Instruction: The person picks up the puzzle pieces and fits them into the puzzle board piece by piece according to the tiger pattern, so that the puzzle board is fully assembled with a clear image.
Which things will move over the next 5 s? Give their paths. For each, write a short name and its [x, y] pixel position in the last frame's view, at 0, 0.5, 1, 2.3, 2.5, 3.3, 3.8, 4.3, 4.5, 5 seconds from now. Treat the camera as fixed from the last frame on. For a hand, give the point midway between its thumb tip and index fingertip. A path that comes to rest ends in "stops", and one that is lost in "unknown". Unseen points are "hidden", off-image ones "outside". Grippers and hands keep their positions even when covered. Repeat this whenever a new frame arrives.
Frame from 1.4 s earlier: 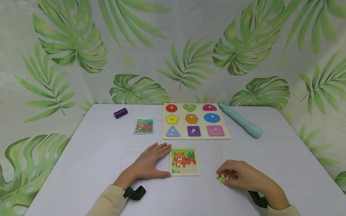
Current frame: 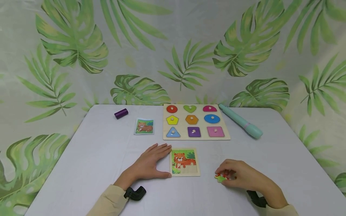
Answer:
orange, white and green jigsaw piece: [221, 178] [216, 175] [214, 173] [199, 165] [198, 165] [188, 167] [185, 169] stops
right hand: [220, 177] [216, 175] [213, 173] [199, 167] [198, 166] [188, 169] [185, 171] stops

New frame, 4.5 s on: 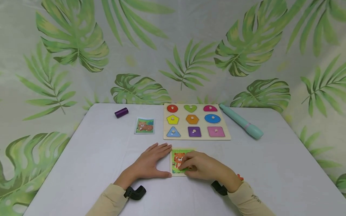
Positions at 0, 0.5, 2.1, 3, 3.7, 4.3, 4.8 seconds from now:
right hand: [184, 171] [185, 171] [185, 171] [188, 168] [199, 167] [207, 167] [214, 167]

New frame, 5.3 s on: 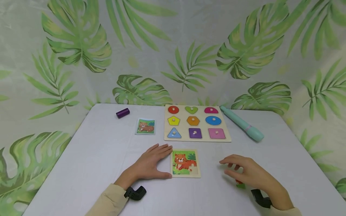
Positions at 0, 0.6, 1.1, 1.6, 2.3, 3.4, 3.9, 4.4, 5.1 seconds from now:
orange and green corner jigsaw piece: [240, 184] [240, 184] [240, 184] [240, 184] [240, 180] [238, 177] [236, 175] [233, 173] [230, 172]
right hand: [223, 168] [229, 170] [231, 174] [232, 176] [233, 176] [234, 174] [233, 175] [232, 174] [229, 172]

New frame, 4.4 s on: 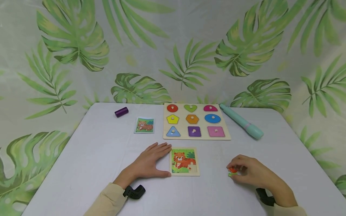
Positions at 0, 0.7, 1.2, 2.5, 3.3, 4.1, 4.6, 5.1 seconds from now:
orange and green corner jigsaw piece: [232, 172] [229, 170] [226, 169] [216, 163] [205, 159] [200, 160] [197, 162] [195, 165]
right hand: [231, 172] [229, 170] [226, 170] [215, 165] [204, 160] [201, 161] [198, 162] [195, 165]

